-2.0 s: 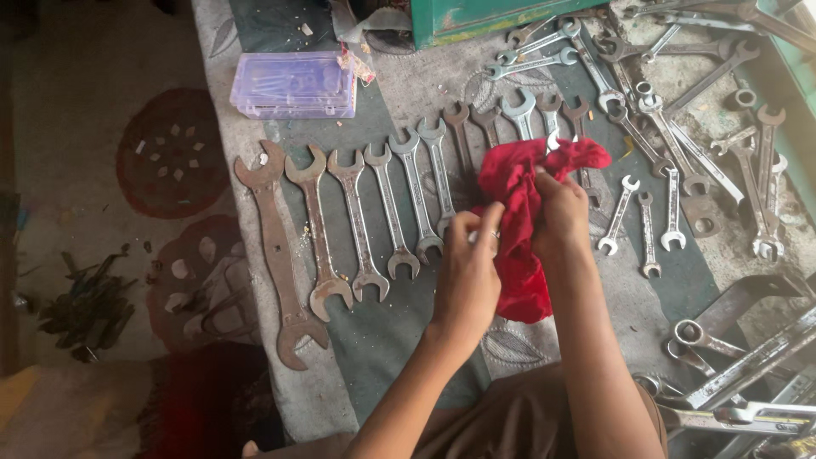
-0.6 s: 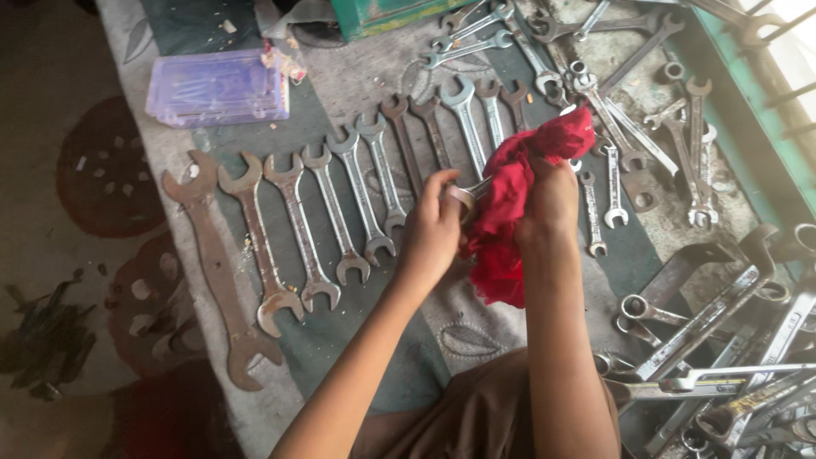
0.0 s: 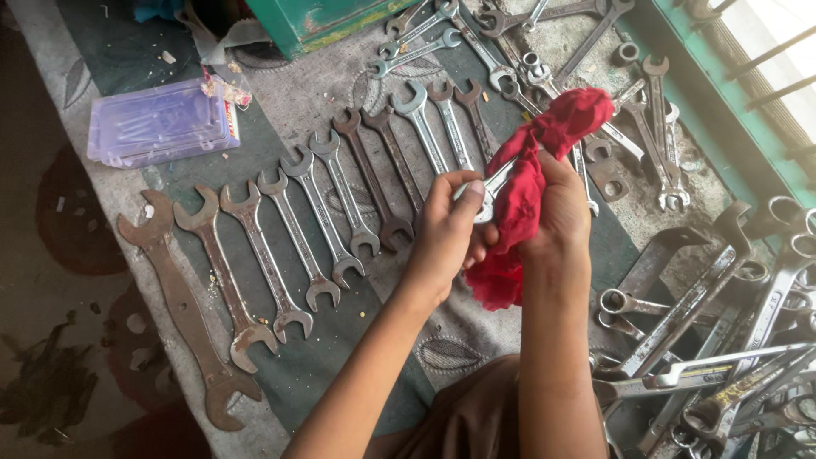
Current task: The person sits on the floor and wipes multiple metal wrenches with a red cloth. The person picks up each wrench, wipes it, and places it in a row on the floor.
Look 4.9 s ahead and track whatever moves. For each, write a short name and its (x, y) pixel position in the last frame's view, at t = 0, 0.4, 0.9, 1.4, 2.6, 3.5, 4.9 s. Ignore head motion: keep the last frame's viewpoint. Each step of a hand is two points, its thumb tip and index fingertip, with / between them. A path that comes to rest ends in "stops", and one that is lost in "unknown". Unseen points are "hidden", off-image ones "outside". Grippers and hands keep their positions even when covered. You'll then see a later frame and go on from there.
red cloth: (525, 191) (508, 198) (469, 191) (487, 200) (583, 202) (587, 197) (551, 172)
silver open-end wrench: (500, 179) (478, 184) (474, 182) (470, 180) (488, 136) (500, 122) (515, 130)
left hand: (475, 188)/(481, 187) (463, 234)/(474, 182) (417, 208)/(437, 232) (441, 232)/(439, 181) (499, 200)/(512, 188) (519, 180)/(509, 131) (435, 53)/(415, 30)
right hand: (539, 146)/(535, 132) (527, 152)/(531, 136) (487, 143)/(476, 130) (496, 159)/(482, 155) (613, 145)/(605, 146) (609, 155)/(607, 140) (607, 143)/(597, 123)

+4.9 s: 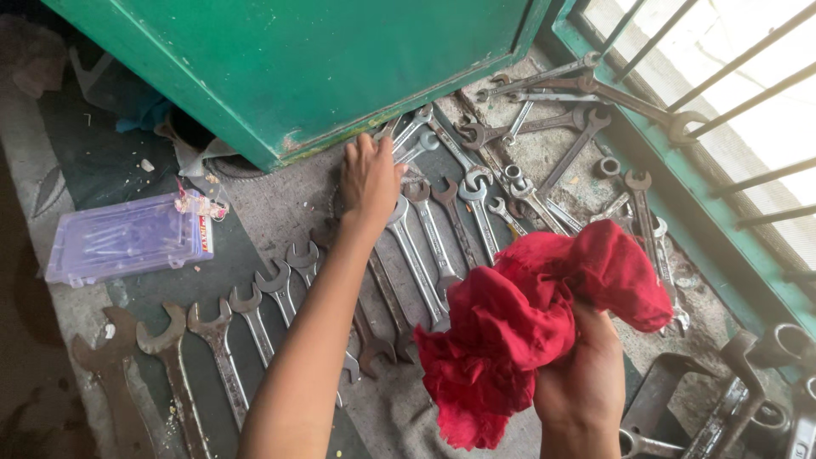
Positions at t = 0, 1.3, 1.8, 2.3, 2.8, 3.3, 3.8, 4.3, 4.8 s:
red cloth: (523, 319) (561, 333) (425, 360) outside outside outside outside outside outside
tarnished steel open-end wrench: (453, 147) (507, 124) (381, 277) (351, 326) (343, 372) (325, 423) outside (317, 444) (305, 448)
left hand: (404, 168)/(384, 146) (494, 128)/(490, 122) (364, 305)/(343, 270) (348, 312)/(314, 286) (323, 369)/(357, 330) (317, 352)/(345, 363) (318, 408)/(351, 412) (308, 389)/(344, 394) (298, 372)/(326, 384)
right hand: (577, 295)/(566, 271) (627, 313)/(618, 293) (402, 363)/(359, 339) outside/(337, 400) outside/(327, 449) outside outside outside outside

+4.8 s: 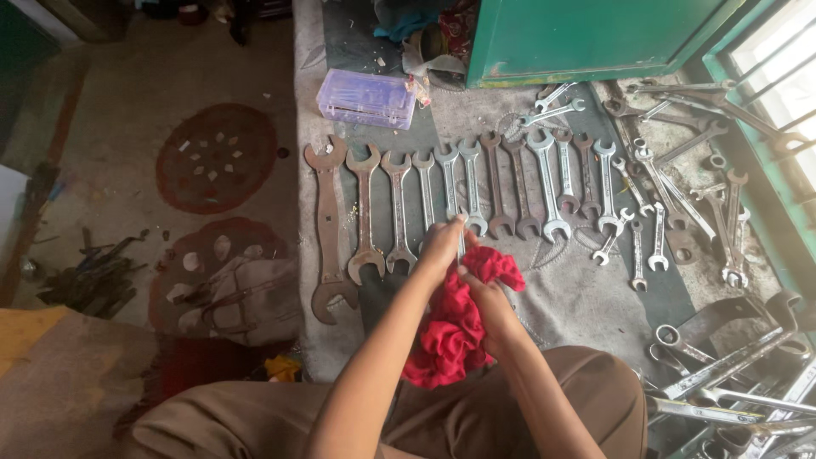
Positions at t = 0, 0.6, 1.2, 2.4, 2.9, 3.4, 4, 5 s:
red cloth: (456, 316) (463, 324) (506, 326) (543, 307) stops
tarnished steel open-end wrench: (460, 252) (474, 255) (518, 267) (533, 261) stops
large rust-spotted silver wrench: (398, 213) (398, 213) (398, 213) (398, 213) (398, 213) (401, 197) (399, 207) (399, 207)
left hand: (457, 218)/(467, 238) (477, 234)/(491, 254) (457, 216)/(468, 238) (344, 225)/(339, 202) (391, 215)/(389, 191) (408, 214)/(407, 192) (440, 206)/(442, 179) (465, 199)/(462, 173)
right hand: (460, 271)/(448, 270) (477, 273)/(469, 266) (515, 277)/(519, 281) (363, 219)/(363, 199) (421, 208)/(430, 184) (424, 215)/(428, 190) (472, 206)/(482, 179) (511, 199)/(529, 171)

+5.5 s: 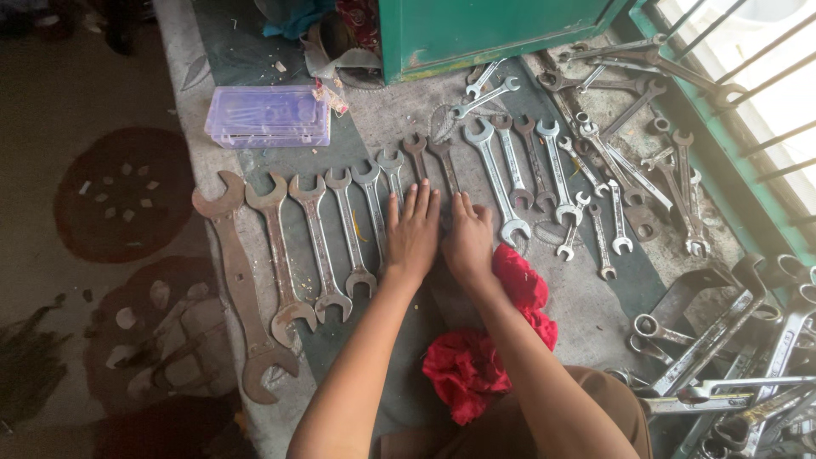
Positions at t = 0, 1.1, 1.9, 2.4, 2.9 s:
silver open-end wrench: (557, 171) (557, 171) (534, 177) (537, 174) (539, 161)
wide-jawed bright silver wrench: (496, 182) (474, 181) stops
short silver wrench with rusty jaws: (511, 161) (494, 169) (484, 172) (493, 166) (493, 166)
small dark rusty wrench: (535, 163) (535, 163) (511, 166) (516, 166) (515, 161)
left hand: (431, 218)/(432, 191) (481, 208)/(480, 181) (512, 198)/(519, 173) (507, 203)/(516, 175) (524, 215)/(524, 182)
right hand: (455, 232)/(458, 196) (498, 210)/(497, 190) (523, 206)/(535, 175) (526, 204)/(534, 174) (534, 188)/(529, 168)

